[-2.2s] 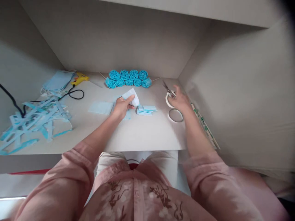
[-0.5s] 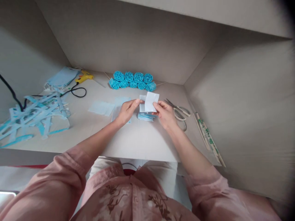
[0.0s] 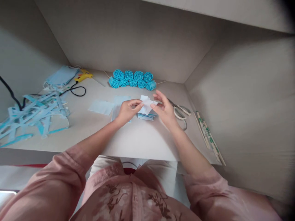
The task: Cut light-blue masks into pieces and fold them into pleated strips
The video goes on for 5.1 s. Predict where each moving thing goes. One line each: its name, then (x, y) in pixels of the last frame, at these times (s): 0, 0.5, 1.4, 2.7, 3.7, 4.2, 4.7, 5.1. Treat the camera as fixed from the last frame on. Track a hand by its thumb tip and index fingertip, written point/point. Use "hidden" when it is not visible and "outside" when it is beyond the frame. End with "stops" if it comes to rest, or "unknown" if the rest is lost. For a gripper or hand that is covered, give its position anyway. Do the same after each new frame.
folded white mask piece: (148, 104) (148, 109) (151, 106) (154, 111) hidden hidden hidden hidden
stack of folded mask pieces: (146, 116) (146, 116) (146, 116) (146, 116) (146, 114) (146, 115) (148, 107) (148, 108)
left hand: (144, 105)/(144, 105) (146, 107)/(145, 97) (145, 104)/(147, 105) (149, 136)/(153, 125) (144, 130)/(148, 122) (149, 111)/(145, 97) (143, 107)/(146, 91) (145, 112)/(142, 93)
right hand: (150, 105)/(154, 92) (151, 106)/(150, 106) (158, 102)/(157, 103) (159, 109)/(156, 108) (149, 112)/(146, 108) (149, 114)/(148, 111) (148, 112)/(146, 102) (148, 113)/(147, 101)

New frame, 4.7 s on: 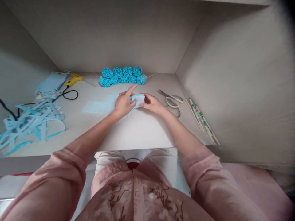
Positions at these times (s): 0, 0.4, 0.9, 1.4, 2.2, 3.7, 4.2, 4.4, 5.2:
stack of folded mask pieces: (138, 100) (139, 101) (135, 101) (135, 98) (142, 105) (139, 102) stops
left hand: (135, 101)/(136, 85) (138, 105)/(132, 88) (138, 105)/(133, 89) (135, 98)/(133, 96) (126, 90)/(134, 86) (135, 106)/(131, 88) (138, 102)/(138, 99) (138, 101)/(138, 100) (136, 101)/(135, 100)
right hand: (140, 105)/(138, 96) (141, 106)/(138, 95) (136, 107)/(132, 96) (138, 102)/(138, 93) (142, 104)/(138, 95) (142, 104)/(140, 99) (141, 103)/(142, 100) (140, 103)/(141, 100) (142, 98)/(143, 99)

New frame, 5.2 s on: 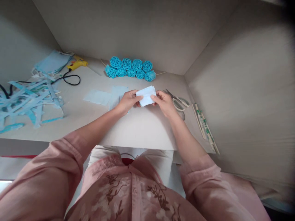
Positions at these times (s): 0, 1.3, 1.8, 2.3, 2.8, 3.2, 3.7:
stack of folded mask pieces: (147, 96) (146, 98) (145, 99) (146, 101) (148, 103) (149, 109) (150, 109)
left hand: (144, 97)/(142, 96) (141, 94)/(141, 95) (141, 94)/(140, 91) (145, 99)/(141, 100) (147, 103)/(143, 91) (144, 105)/(149, 105) (144, 113)/(149, 116)
right hand: (150, 96)/(151, 96) (148, 98)/(149, 98) (148, 99)/(149, 99) (149, 98)/(149, 96) (150, 99)/(149, 96) (149, 104)/(147, 102) (148, 101)/(147, 103)

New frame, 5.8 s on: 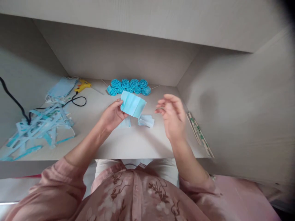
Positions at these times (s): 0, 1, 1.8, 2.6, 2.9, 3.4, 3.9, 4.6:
light-blue mask piece: (133, 104) (135, 114) (135, 112) (139, 108) (139, 110) (138, 113) (138, 111) (137, 109)
left hand: (123, 101)/(124, 101) (135, 109)/(135, 110) (132, 105)/(135, 104) (137, 106)/(135, 107) (137, 109)/(135, 111) (137, 112)/(137, 108) (136, 110)/(135, 110) (134, 108)/(133, 109)
right hand: (150, 116)/(150, 101) (145, 113)/(145, 115) (143, 111)/(144, 113) (143, 103)/(143, 106) (143, 105)/(144, 108) (141, 109)/(141, 111) (139, 113)/(140, 102) (141, 110)/(140, 101)

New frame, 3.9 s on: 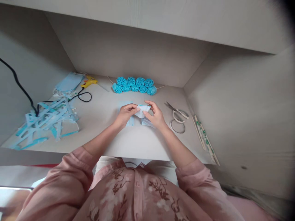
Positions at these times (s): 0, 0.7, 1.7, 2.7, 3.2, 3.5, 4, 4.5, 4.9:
right hand: (143, 112)/(144, 102) (145, 109)/(145, 100) (143, 111)/(143, 103) (150, 106)/(150, 107) (150, 105)/(149, 107) (150, 106)/(149, 107) (141, 113)/(142, 106) (146, 109)/(146, 102) (143, 112)/(143, 103)

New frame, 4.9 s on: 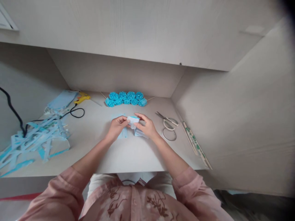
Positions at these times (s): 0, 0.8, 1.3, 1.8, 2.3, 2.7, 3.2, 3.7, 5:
white-handled scissors: (167, 121) (167, 121) (167, 121) (167, 121) (167, 121) (167, 121) (167, 121) (166, 120) (138, 130)
light-blue mask piece: (133, 121) (138, 123) (138, 123) (134, 125) (132, 121) (131, 120) (128, 120) (124, 116) (118, 114)
left hand: (131, 120)/(129, 122) (133, 125)/(132, 127) (134, 125)/(132, 128) (134, 125)/(134, 126) (131, 119)/(127, 123) (130, 119)/(129, 120) (130, 119)/(128, 117) (127, 116)/(125, 116) (119, 114)/(119, 113)
right hand: (134, 124)/(134, 114) (140, 117)/(141, 118) (140, 117)/(140, 119) (134, 123)/(134, 124) (136, 121)/(136, 114) (137, 120)/(136, 113) (144, 116)/(140, 110) (168, 123)/(166, 117) (139, 127)/(132, 131)

